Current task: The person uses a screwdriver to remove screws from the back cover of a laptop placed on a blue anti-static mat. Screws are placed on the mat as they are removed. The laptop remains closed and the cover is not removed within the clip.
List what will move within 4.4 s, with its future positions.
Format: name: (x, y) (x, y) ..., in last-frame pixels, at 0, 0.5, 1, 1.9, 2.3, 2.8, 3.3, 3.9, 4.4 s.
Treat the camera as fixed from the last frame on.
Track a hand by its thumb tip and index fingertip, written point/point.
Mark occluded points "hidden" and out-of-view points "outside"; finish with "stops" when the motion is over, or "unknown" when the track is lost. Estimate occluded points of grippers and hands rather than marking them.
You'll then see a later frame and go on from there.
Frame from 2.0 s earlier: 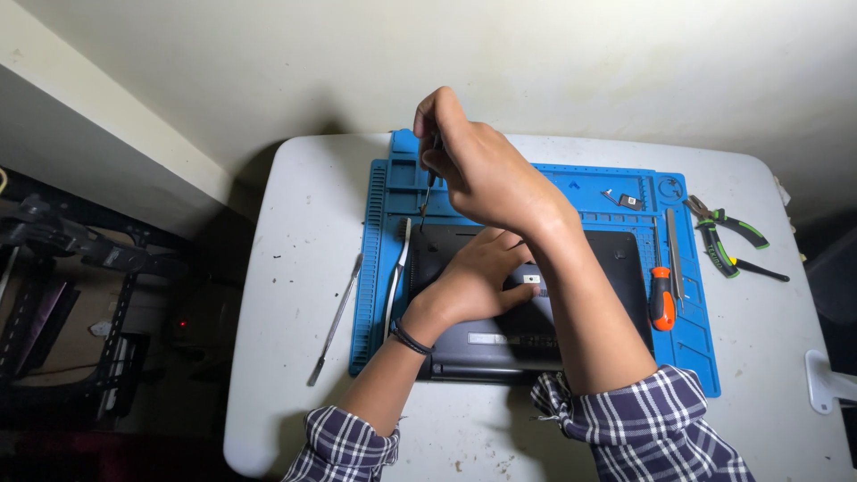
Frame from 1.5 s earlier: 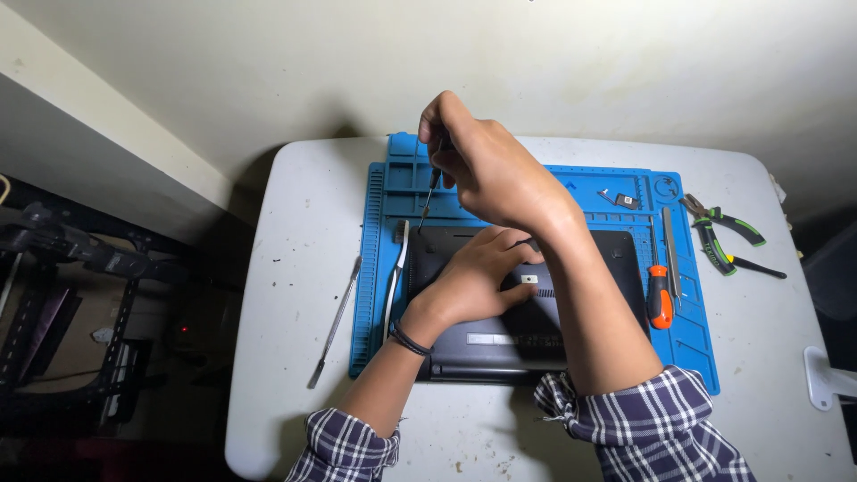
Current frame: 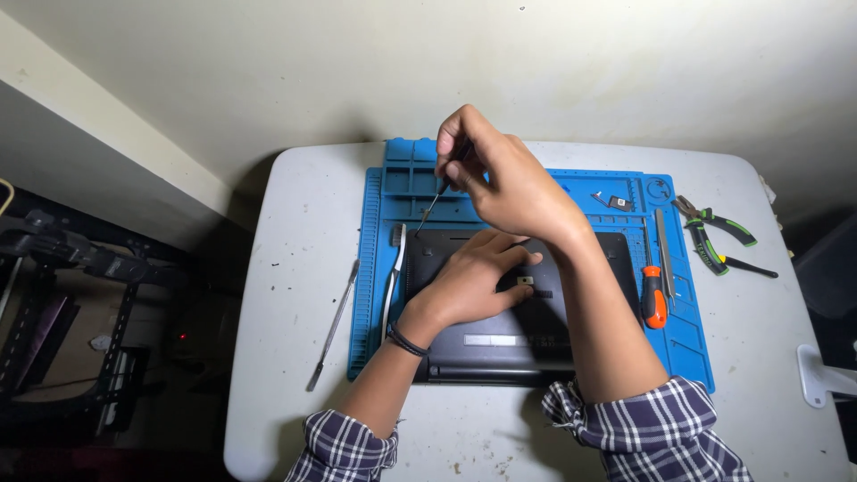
thin black screwdriver with blue cap: (443, 183) (440, 185) (442, 186) (447, 188) (485, 186) (626, 209) (555, 194) (494, 205) (596, 211)
left hand: (532, 291)/(529, 268) (531, 290)/(530, 268) (533, 291)/(528, 268) (530, 290)/(530, 266) (529, 290)/(530, 266) (502, 257)/(501, 250) (517, 301)/(508, 300) (515, 300)/(503, 298) (492, 258)/(452, 258)
right hand: (444, 165)/(445, 151) (435, 171)/(442, 153) (438, 165)/(454, 155) (451, 169)/(456, 158) (505, 155)/(520, 147) (669, 175)/(701, 172) (584, 173)/(604, 172) (511, 195)/(531, 197) (640, 173)/(670, 183)

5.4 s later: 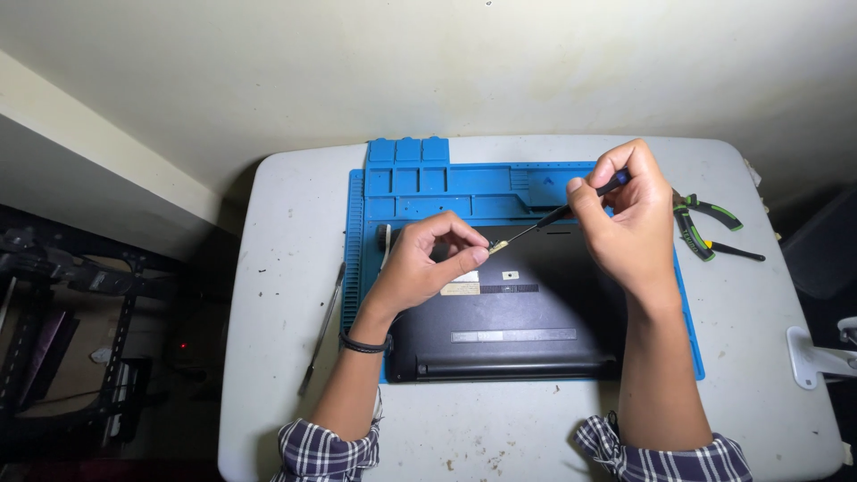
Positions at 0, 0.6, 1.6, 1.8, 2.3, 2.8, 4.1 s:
thin black screwdriver with blue cap: (549, 220) (530, 226) (438, 316) (434, 325) (417, 359) (419, 335) (419, 337)
left hand: (489, 256)/(485, 247) (469, 236)/(472, 237) (453, 240)/(452, 255) stops
right hand: (580, 180)/(599, 181) (543, 196)/(570, 177) (432, 323)/(422, 301) (429, 333)/(416, 314) (419, 355)/(390, 358) (421, 341)/(403, 327) (414, 333)/(403, 325)

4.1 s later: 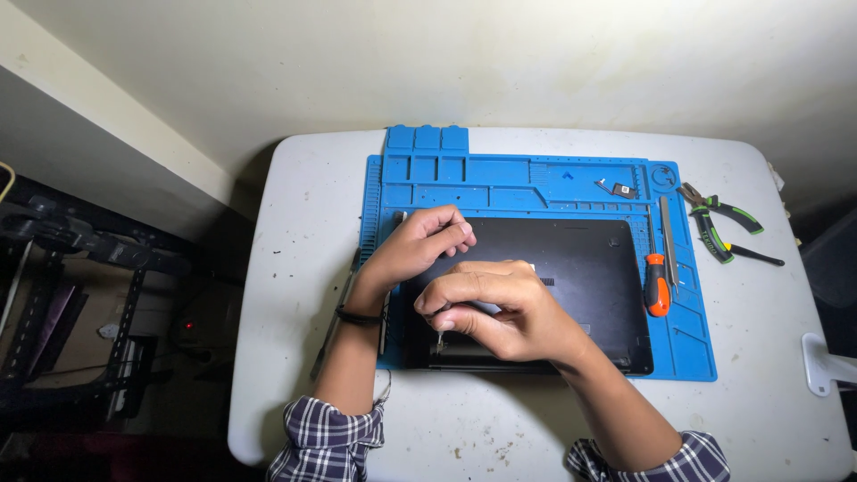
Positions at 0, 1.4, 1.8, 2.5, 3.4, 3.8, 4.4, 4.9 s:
thin black screwdriver with blue cap: (441, 323) hidden (436, 339) (441, 346) (445, 339) (444, 328) (449, 326) (465, 315)
right hand: (436, 318)/(425, 310) (422, 342)/(408, 327) (431, 331)/(405, 338) (412, 336)/(392, 314) (431, 323)/(400, 318) (436, 314)/(406, 307) (436, 307)/(415, 277) (465, 296)/(452, 281)

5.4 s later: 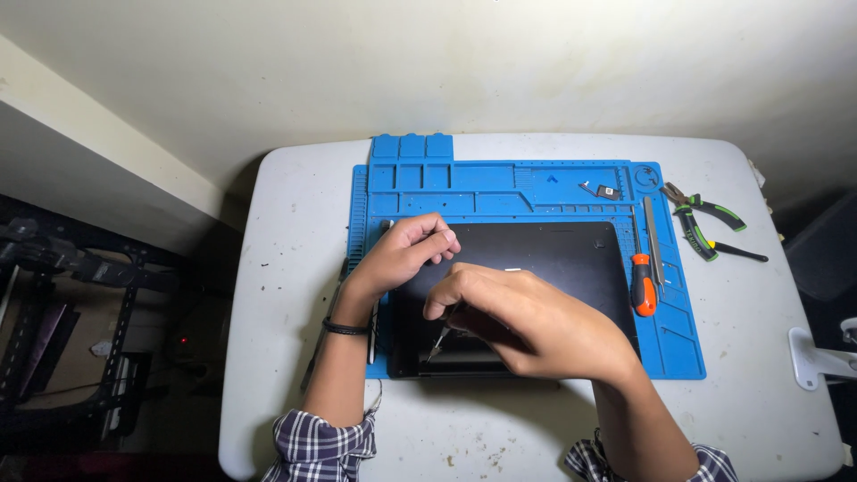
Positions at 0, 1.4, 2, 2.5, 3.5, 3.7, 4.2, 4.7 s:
thin black screwdriver with blue cap: (445, 327) (570, 213) (543, 234) (574, 234) (657, 318) (657, 321) (661, 342) (669, 337)
left hand: (451, 235)/(449, 252) (468, 267)/(472, 266) (499, 281)/(502, 259) (487, 263)/(496, 259) (489, 262)/(496, 263) (499, 265)/(504, 266) (632, 326)/(646, 312) (657, 345)/(661, 336)
right hand: (468, 318)/(440, 319) (605, 178)/(625, 168) (558, 202)/(564, 191) (605, 205)/(602, 181) (678, 307)/(664, 303) (680, 316)/(670, 312) (696, 343)/(674, 345) (700, 328)/(709, 338)

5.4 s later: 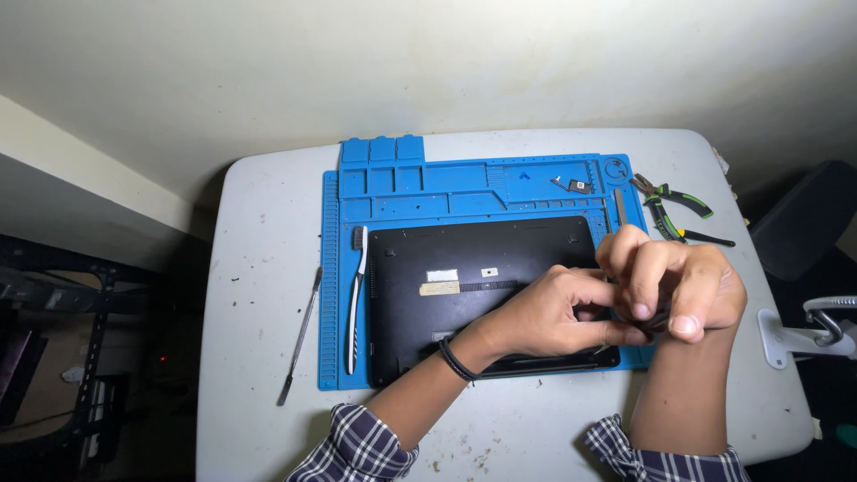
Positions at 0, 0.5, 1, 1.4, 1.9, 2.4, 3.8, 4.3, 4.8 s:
thin black screwdriver with blue cap: (652, 323) (659, 321) (648, 316) (635, 322) (632, 315) (642, 317) (621, 311) (624, 312) (640, 306)
left hand: (638, 340)/(639, 322) (643, 343)/(643, 318) (641, 342)/(636, 313) (525, 286)/(509, 292) (527, 289)/(503, 292) (525, 290)/(509, 294) (526, 290)/(506, 293) (525, 290)/(505, 293) (523, 298)/(514, 297)
right hand: (685, 324)/(688, 339) (689, 317)/(694, 334) (668, 309)/(675, 322) (669, 301)/(667, 308) (691, 315)/(662, 300) (683, 320)/(672, 310) (635, 299)/(637, 284) (649, 286)/(645, 279) (691, 279)/(695, 265)

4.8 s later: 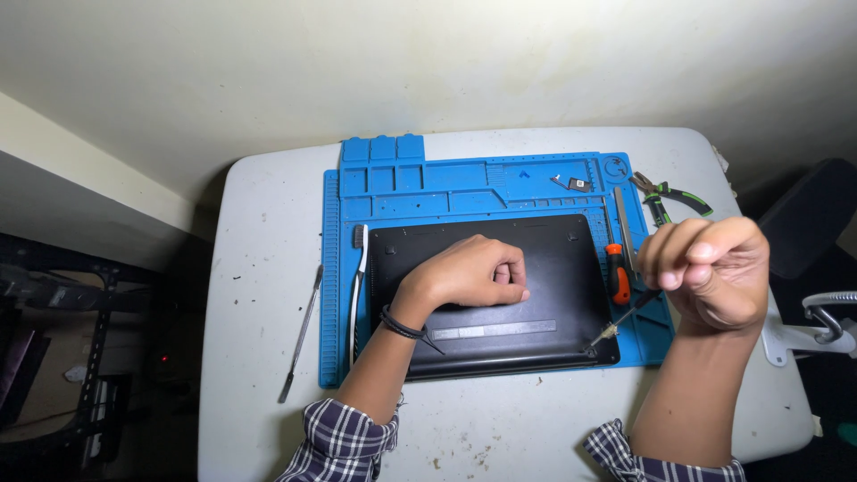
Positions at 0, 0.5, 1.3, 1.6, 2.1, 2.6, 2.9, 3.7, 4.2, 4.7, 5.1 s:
thin black screwdriver with blue cap: (640, 303) (658, 246) (591, 246) (588, 246) (514, 282) (540, 278) (677, 280) (680, 325) (683, 335) (684, 350) (690, 350)
left hand: (524, 295)/(514, 295) (536, 313)/(544, 311) (552, 300)/(535, 297) (556, 299)/(534, 296) (484, 244)/(472, 252) (510, 244)/(495, 251) (500, 250)/(481, 258) (523, 288)/(505, 289) (540, 297)/(522, 296) (567, 305)/(559, 307) (585, 312)/(580, 314)
right hand: (691, 276)/(695, 261) (737, 204)/(753, 186) (629, 205)/(634, 183) (626, 205)/(630, 176) (537, 264)/(541, 240) (572, 256)/(577, 242) (735, 240)/(729, 225) (720, 308)/(727, 312) (730, 332)/(733, 334) (749, 365)/(751, 374) (786, 375)/(771, 382)

